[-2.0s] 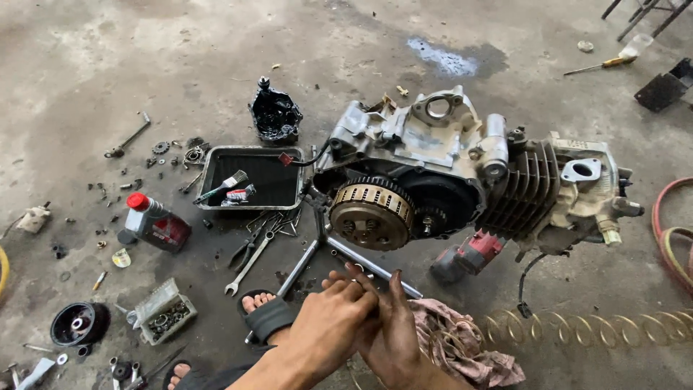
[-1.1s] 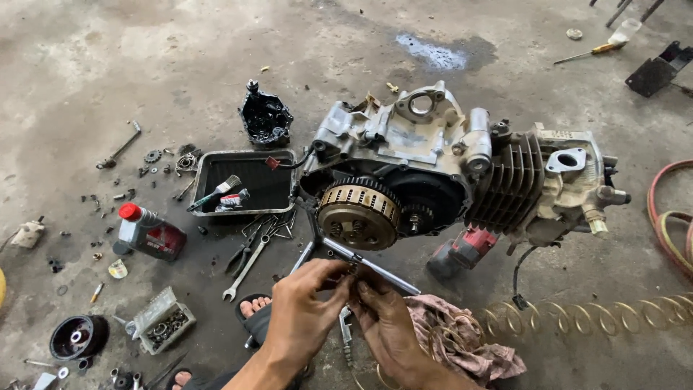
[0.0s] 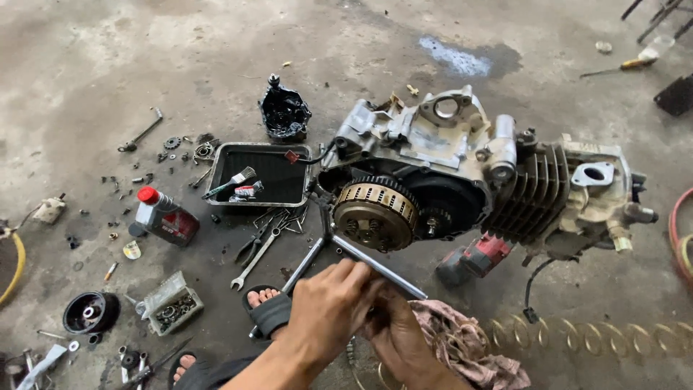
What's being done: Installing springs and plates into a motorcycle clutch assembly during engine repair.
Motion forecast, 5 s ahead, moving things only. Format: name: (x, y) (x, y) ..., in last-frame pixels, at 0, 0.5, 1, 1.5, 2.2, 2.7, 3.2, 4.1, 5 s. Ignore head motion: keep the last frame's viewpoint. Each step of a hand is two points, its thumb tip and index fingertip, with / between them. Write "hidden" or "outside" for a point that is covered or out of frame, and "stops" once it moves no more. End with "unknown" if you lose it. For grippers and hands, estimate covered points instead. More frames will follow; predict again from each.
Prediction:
handful of clutch springs and small metal parts: hidden (367, 297) (354, 302) (352, 303) (349, 297) (348, 293) (353, 294) (345, 291) hidden
steel clutch coil spring: hidden hidden hidden hidden (336, 288) (337, 258) (344, 245) (333, 252) hidden
left hand: (373, 284)/(366, 272) (352, 283)/(357, 268) (358, 263)/(356, 257) (339, 304)/(350, 292) (331, 295)/(333, 286) (344, 268)/(340, 260) (342, 262)/(342, 258) (337, 265)/(332, 251) (340, 269)/(336, 254)
right hand: (377, 288)/(369, 279) (380, 281)/(364, 274) (361, 301)/(355, 296) (360, 310)/(361, 293) (358, 297)/(356, 279) (337, 306)/(335, 289) (338, 306)/(333, 293) (342, 297)/(332, 287) (331, 295)/(332, 287)

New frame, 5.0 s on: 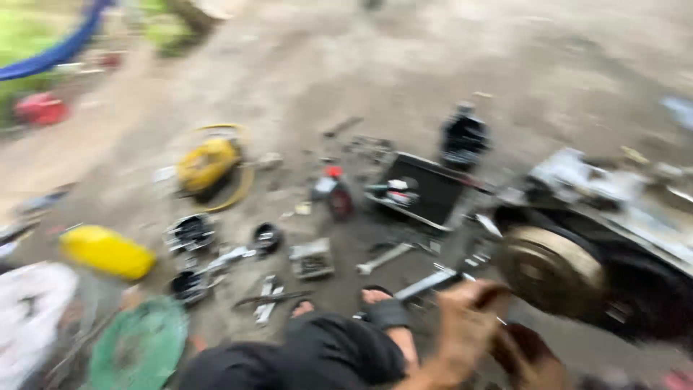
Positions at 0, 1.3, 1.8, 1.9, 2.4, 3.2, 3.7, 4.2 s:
steel clutch coil spring: hidden (512, 285) (514, 285) (515, 286) (515, 284) (517, 291) (532, 275) (542, 272)
left hand: (506, 306)/(508, 290) (508, 305)/(509, 289) (506, 305)/(506, 290) (507, 303)/(507, 287) (508, 308)/(510, 289) (510, 313)/(512, 297) (531, 295)/(527, 282) (534, 295)/(539, 279)
right hand: (474, 330)/(475, 325) (496, 335)/(492, 324) (499, 336)/(496, 325) (501, 335)/(497, 323) (514, 338)/(514, 326) (520, 339)/(511, 324) (505, 341)/(499, 326) (504, 337)/(497, 323)

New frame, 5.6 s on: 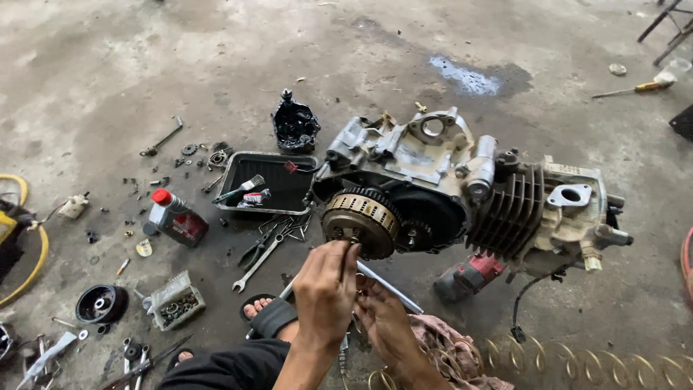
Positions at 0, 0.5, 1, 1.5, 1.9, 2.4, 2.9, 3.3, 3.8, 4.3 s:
steel clutch coil spring: hidden hidden (350, 275) (362, 262) (363, 266) (367, 262) (372, 258) (371, 258) (377, 264) (386, 264)
left hand: (356, 250)/(348, 241) (352, 306)/(351, 282) (353, 288)/(350, 272) (360, 270)/(361, 268) (359, 273)/(360, 272) (363, 268)/(359, 268) (365, 270)/(364, 263) (366, 272)/(365, 266) (372, 276)/(369, 270) (379, 276)/(382, 267)
right hand: (361, 299)/(357, 281) (369, 286)/(353, 282) (382, 278)/(365, 266) (409, 273)/(405, 265) (378, 306)/(381, 302) (424, 332)/(430, 325) (420, 345)/(422, 336) (411, 346)/(413, 338) (399, 357)/(401, 348) (458, 346)/(460, 341)

